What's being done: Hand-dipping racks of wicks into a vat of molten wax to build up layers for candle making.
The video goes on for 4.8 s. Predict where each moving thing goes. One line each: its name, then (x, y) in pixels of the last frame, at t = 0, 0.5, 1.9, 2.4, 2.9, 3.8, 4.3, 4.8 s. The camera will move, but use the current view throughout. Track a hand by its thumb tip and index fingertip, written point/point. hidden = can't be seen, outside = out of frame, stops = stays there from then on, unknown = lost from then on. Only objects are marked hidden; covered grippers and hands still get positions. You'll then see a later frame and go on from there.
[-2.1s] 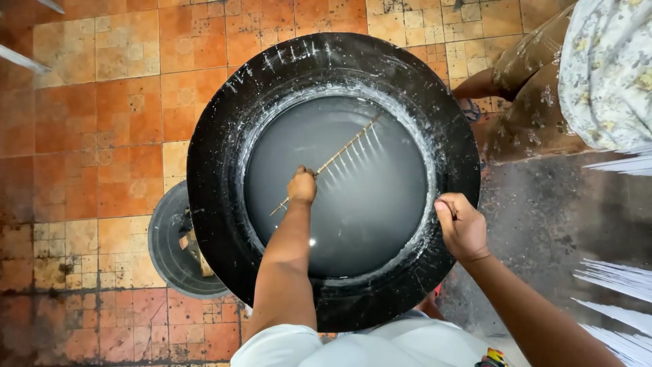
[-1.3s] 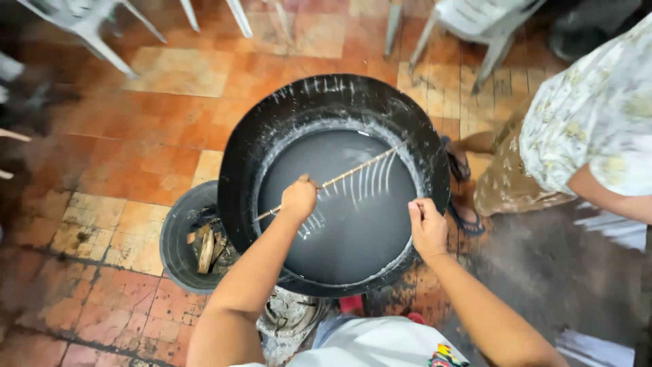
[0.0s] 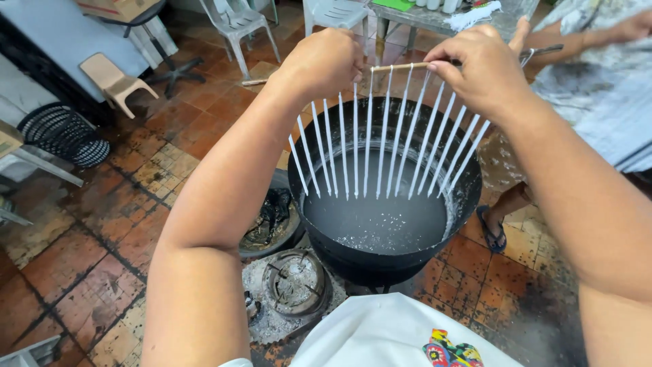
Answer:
wooden rod with hanging white candle wicks: (392, 90) (391, 74) (400, 78) (405, 74) (394, 68) hidden hidden (389, 88)
left hand: (351, 69)/(354, 76) (369, 50)/(362, 26) (360, 56)/(357, 63) (363, 60)/(353, 65) (353, 48)/(343, 57) unknown
right hand: (428, 65)/(428, 68) (440, 45)/(441, 56) unknown

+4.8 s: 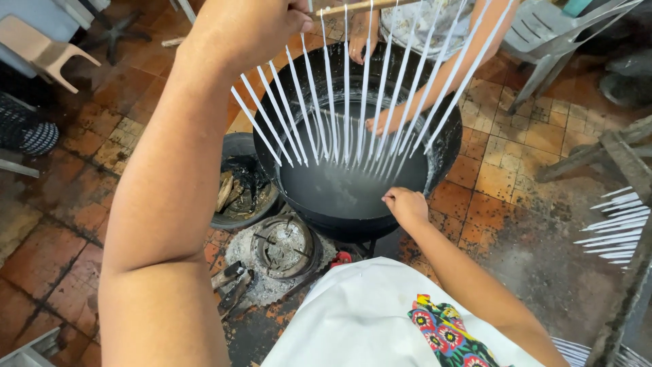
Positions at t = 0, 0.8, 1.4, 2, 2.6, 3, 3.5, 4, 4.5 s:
wooden rod with hanging white candle wicks: (346, 33) (352, 156) (348, 157) (350, 162) (360, 106) (360, 77) (363, 69) (351, 64) (356, 67)
left hand: (300, 21)/(299, 36) (325, 158)/(324, 156) (338, 156)/(335, 156) (341, 161)/(339, 163) (334, 102)/(331, 101) (331, 61)/(325, 67) (332, 59)/(323, 43) (295, 23)/(293, 26) (325, 50)/(319, 55)
right hand: (385, 196)/(385, 201) (381, 199)/(389, 210) (379, 205)/(388, 214) (381, 204)/(387, 209) (421, 96)/(422, 88) (419, 61)/(424, 55) (428, 42)/(430, 47) (432, 31)/(436, 38) (431, 34)/(434, 44)

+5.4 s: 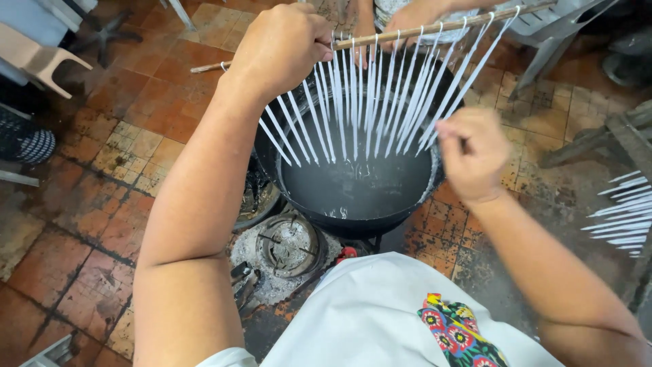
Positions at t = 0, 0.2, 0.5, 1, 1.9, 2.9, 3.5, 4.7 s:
wooden rod with hanging white candle wicks: (367, 61) (366, 66) (366, 92) (351, 151) (349, 157) (361, 106) (338, 102) (351, 83)
left hand: (327, 45)/(320, 53) (326, 53)/(318, 61) (329, 88)/(323, 90) (332, 152)/(332, 150) (334, 157)/(334, 157) (328, 101)/(327, 96) (198, 92)/(203, 73) (190, 73)/(202, 56)
right hand: (447, 126)/(438, 132) (406, 180)/(394, 189) (379, 209)/(378, 204) (370, 221)/(376, 219) (399, 181)/(395, 175) (392, 101)/(397, 95) (392, 95)/(398, 92) (418, 80)/(423, 72)

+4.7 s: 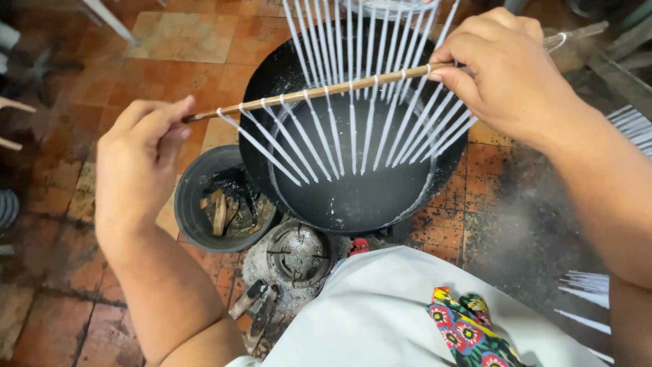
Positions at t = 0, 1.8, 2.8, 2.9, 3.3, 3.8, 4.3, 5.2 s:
wooden rod with hanging white candle wicks: (367, 96) outside outside outside outside outside outside outside
left hand: (180, 123)/(191, 101) outside outside outside outside outside outside outside

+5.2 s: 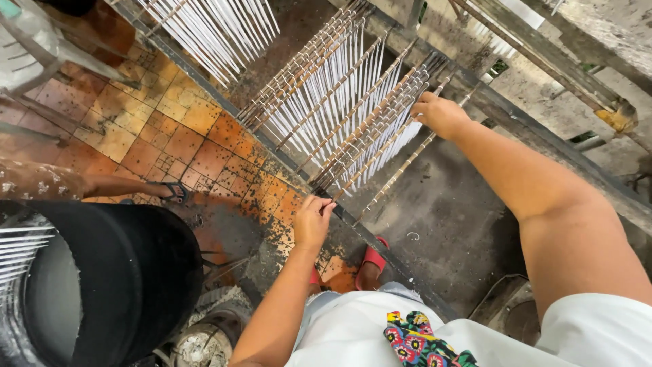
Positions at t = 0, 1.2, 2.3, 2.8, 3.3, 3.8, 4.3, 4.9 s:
wooden rod with hanging white candle wicks: (418, 153) (418, 153) (412, 101) (140, 215) outside outside outside outside
left hand: (334, 205)/(330, 203) (372, 221)/(365, 208) (237, 192)/(220, 204) outside outside outside outside outside
right hand: (413, 120)/(414, 115) (449, 122)/(438, 118) (401, 311)/(400, 319) (342, 306)/(341, 308) (19, 262)/(18, 235) outside outside outside

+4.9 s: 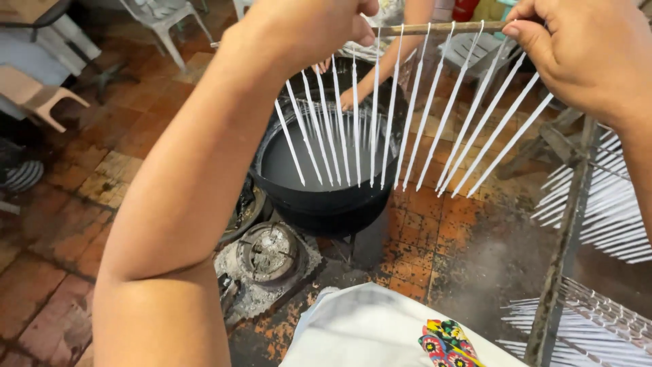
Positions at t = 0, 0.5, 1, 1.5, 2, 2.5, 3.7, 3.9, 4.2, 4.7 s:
wooden rod with hanging white candle wicks: (397, 56) (362, 31) (324, 4) (311, 64) (319, 140) (327, 148) (324, 129) (321, 107) (320, 73) (308, 23)

